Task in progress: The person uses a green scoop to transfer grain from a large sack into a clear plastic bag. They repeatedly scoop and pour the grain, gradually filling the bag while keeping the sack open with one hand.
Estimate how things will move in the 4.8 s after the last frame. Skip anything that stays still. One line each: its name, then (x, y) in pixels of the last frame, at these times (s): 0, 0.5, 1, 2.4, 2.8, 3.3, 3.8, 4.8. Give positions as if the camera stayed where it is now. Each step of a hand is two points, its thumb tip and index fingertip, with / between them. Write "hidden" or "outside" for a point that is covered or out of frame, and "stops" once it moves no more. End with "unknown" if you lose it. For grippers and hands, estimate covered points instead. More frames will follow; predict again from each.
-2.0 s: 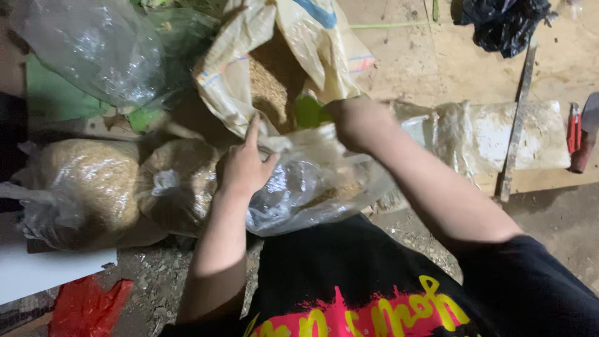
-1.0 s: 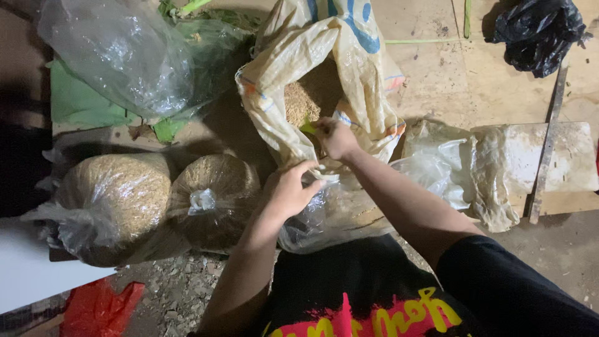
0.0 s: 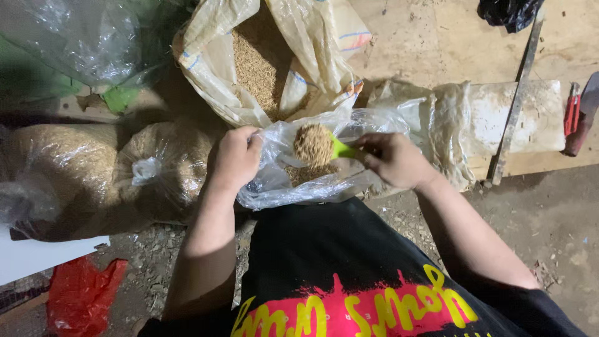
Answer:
green plastic scoop: (329, 147) (334, 109) (287, 92) (307, 77) (326, 141) (328, 86) (285, 40) (283, 81)
large woven grain sack: (270, 56) (270, 56) (269, 35) (270, 44) (270, 44) (270, 44) (276, 32) (279, 38)
left hand: (261, 135)/(263, 133) (269, 148)/(256, 142) (266, 118)/(214, 83) (278, 157)/(277, 145) (256, 135)/(258, 136) (255, 132)/(239, 114) (271, 66)/(264, 49) (266, 64)/(266, 42)
right hand: (361, 160)/(351, 148) (374, 134)/(367, 116) (309, 114)/(313, 111) (334, 87)/(323, 79) (353, 149)/(338, 142) (363, 107)/(356, 89) (302, 66)/(305, 35) (303, 90)/(291, 77)

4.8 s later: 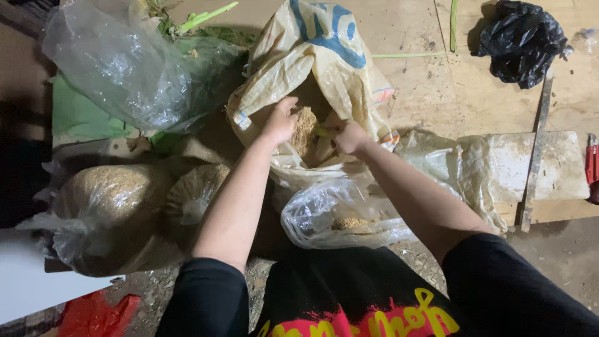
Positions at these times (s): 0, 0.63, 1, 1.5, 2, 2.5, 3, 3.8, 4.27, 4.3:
green plastic scoop: (314, 129) (336, 135) (375, 173) (379, 221) (364, 217) (399, 160) (498, 158) (321, 130) (312, 146) (311, 145)
open clear plastic bag: (342, 216) (342, 216) (342, 216) (342, 216) (341, 217) (351, 218) (358, 210) (336, 203) stops
large woven grain sack: (311, 92) (311, 111) (311, 111) (311, 111) (311, 111) (311, 111) (311, 111) (310, 94) stops
left hand: (297, 114)/(298, 95) (291, 139)/(289, 124) (294, 190)/(287, 174) (291, 247)/(283, 241) (323, 252)/(327, 251) (292, 238)/(294, 254) (282, 216)/(282, 214) (297, 168)/(287, 150) (308, 173)/(302, 154) (308, 172)/(303, 153)
right hand: (332, 138)/(321, 125) (355, 141)/(347, 136) (403, 180)/(389, 169) (404, 227)/(390, 214) (406, 222)/(396, 213) (418, 189)/(428, 181) (456, 182)/(466, 183) (335, 149)/(330, 142) (314, 153)/(312, 147) (313, 152)/(309, 145)

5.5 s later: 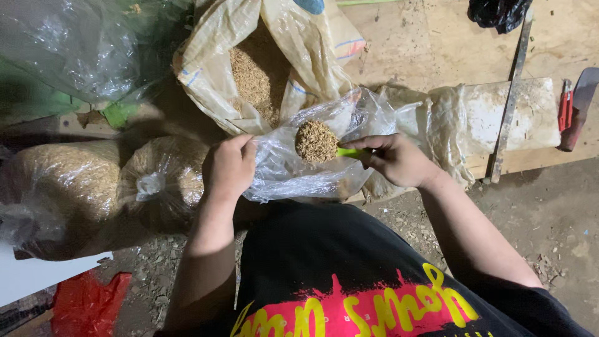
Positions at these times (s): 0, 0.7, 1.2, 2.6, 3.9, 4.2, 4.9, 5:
green plastic scoop: (331, 148) (322, 140) (273, 86) (295, 78) (366, 120) (291, 105) (267, 93) (269, 92)
open clear plastic bag: (314, 161) (293, 158) (286, 183) (297, 183) (297, 181) stops
left hand: (254, 141)/(255, 137) (227, 145)/(232, 137) (260, 162)/(254, 142) (277, 105)/(266, 106) (265, 156)/(254, 154) (255, 118)/(241, 102) (250, 130)/(245, 99) (246, 123)/(241, 100)
right hand: (365, 161)/(345, 147) (366, 148)/(359, 139) (297, 98)/(289, 86) (310, 91)/(308, 83) (408, 151)/(397, 130) (324, 113)/(313, 107) (282, 107)/(280, 98) (286, 105)/(284, 97)

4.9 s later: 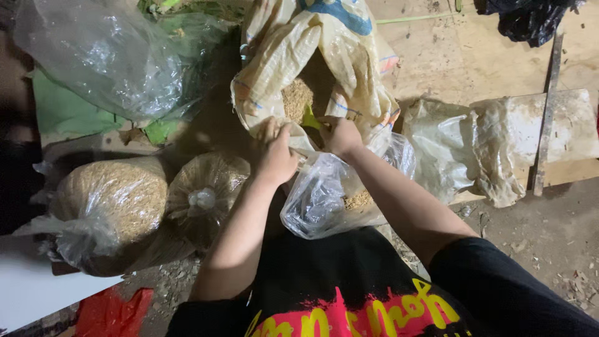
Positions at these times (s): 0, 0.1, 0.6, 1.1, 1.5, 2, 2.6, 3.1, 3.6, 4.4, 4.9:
green plastic scoop: (307, 115) (309, 114) (335, 105) (371, 180) (356, 102) (313, 82) (312, 116) (349, 94) (386, 167) (414, 140) (377, 118)
open clear plastic bag: (339, 197) (339, 197) (341, 195) (338, 183) (338, 187) (341, 197) (341, 197) (348, 189) (347, 179) (331, 186) (298, 188)
large woven grain sack: (314, 77) (313, 77) (314, 79) (314, 79) (314, 79) (311, 77) (313, 73) (316, 93) stops
left hand: (294, 152)/(289, 122) (292, 147)/(288, 124) (320, 161)/(321, 158) (304, 147)/(305, 144) (306, 139)/(305, 139) (291, 110)/(282, 81) (290, 118)/(288, 86) (332, 163)/(320, 155) (318, 141)/(315, 144) (292, 176)/(295, 178) (235, 194)/(238, 183)
right hand: (322, 128)/(319, 120) (327, 127)/(324, 119) (367, 114)/(357, 107) (406, 188)/(405, 180) (391, 127)/(394, 119) (329, 101)/(331, 103) (334, 119)/(326, 116) (377, 96)/(367, 93) (417, 172)/(405, 163) (414, 183)/(416, 176) (390, 163)/(386, 160)

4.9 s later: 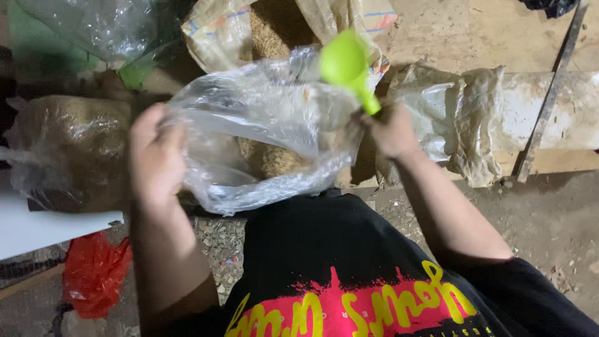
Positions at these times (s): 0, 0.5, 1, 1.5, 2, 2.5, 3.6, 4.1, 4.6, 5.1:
green plastic scoop: (348, 66) (408, 36) (307, 73) (304, 97) (308, 64) (332, 67) (290, 36) (295, 76) (299, 74) (328, 52)
open clear plastic bag: (267, 139) (310, 157) (324, 170) (313, 168) (318, 165) (333, 145) (311, 140) (311, 140) (311, 140) (335, 135)
large woven grain sack: (285, 33) (285, 33) (285, 33) (291, 42) (286, 28) (286, 28) (284, 15) (294, 35) (286, 18) (286, 18)
left hand: (180, 121)/(186, 111) (259, 184)/(240, 149) (318, 192)/(325, 160) (291, 127)/(282, 84) (310, 144)/(305, 114) (289, 109)/(288, 113) (281, 60)/(285, 53) (263, 66)/(261, 46) (279, 61)/(279, 55) (303, 101)/(304, 101)
right hand: (359, 116)/(357, 114) (413, 91)/(422, 75) (333, 84)/(328, 75) (312, 113)/(312, 98) (329, 83)/(320, 76) (373, 87)/(354, 76) (312, 55)/(304, 39) (309, 92)/(306, 90) (315, 80)/(311, 77) (359, 58)/(347, 59)

